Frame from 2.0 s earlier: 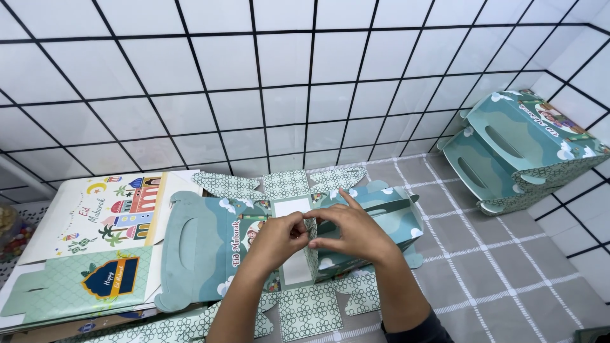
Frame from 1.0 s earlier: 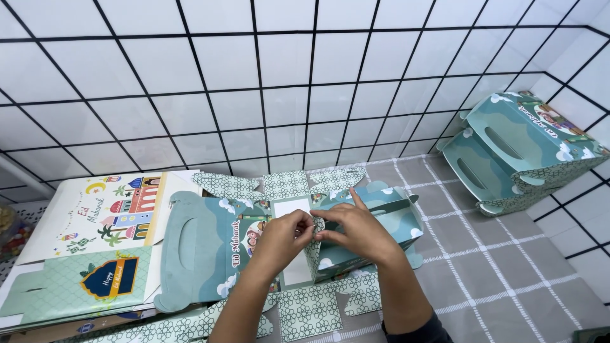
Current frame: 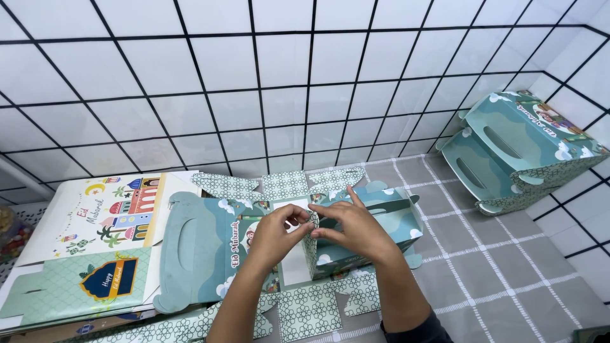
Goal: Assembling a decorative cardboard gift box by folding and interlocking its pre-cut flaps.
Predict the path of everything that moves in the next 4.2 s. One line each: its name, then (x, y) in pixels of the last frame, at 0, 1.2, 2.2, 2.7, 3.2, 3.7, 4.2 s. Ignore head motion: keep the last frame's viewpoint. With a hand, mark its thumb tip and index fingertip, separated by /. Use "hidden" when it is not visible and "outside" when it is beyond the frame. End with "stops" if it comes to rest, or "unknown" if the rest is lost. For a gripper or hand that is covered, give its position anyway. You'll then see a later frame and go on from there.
teal Eid Mubarak gift box: (366, 231) (357, 229) (357, 229) (310, 225) (312, 227) (315, 227) (323, 222)
left hand: (311, 227)/(307, 220) (306, 213)/(306, 207) (308, 214)/(309, 211) (255, 194)/(260, 192) (270, 202)/(267, 188) (275, 207)/(271, 188) (285, 208)/(278, 191)
right hand: (310, 236)/(312, 208) (318, 225)/(317, 203) (312, 226)/(312, 204) (350, 189)/(342, 180) (359, 216)/(360, 195) (362, 210)/(362, 190) (368, 194)/(376, 173)

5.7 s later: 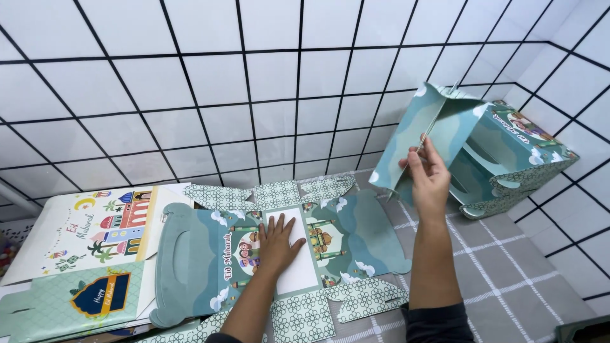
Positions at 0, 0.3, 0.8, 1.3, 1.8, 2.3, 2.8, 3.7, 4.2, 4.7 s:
teal Eid Mubarak gift box: (431, 141) (509, 97) (543, 102) (545, 102) (542, 103) (542, 103) (548, 110) (605, 152) outside outside
teal Eid Mubarak gift box: (510, 148) (510, 148) (510, 148) (510, 148) (510, 148) (510, 148) (510, 155) (555, 197) (576, 227) (581, 226)
teal Eid Mubarak gift box: (471, 185) (471, 185) (471, 185) (471, 185) (471, 185) (468, 175) (472, 185) (504, 221) (524, 246) (530, 253)
right hand: (412, 155)/(423, 138) (441, 125)/(453, 102) (507, 126)/(494, 114) (508, 125)/(495, 113) (442, 148)/(438, 141) (444, 194)/(437, 176) (451, 197)/(446, 185) (482, 230)/(482, 235) (494, 246)/(502, 252) (415, 203)/(428, 183)

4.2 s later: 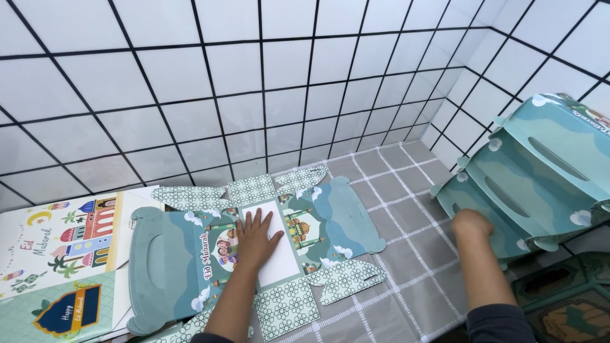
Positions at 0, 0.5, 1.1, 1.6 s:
right hand: (457, 220)/(464, 225) (385, 187)/(395, 167) (419, 194)/(423, 180) (420, 199)/(421, 180)

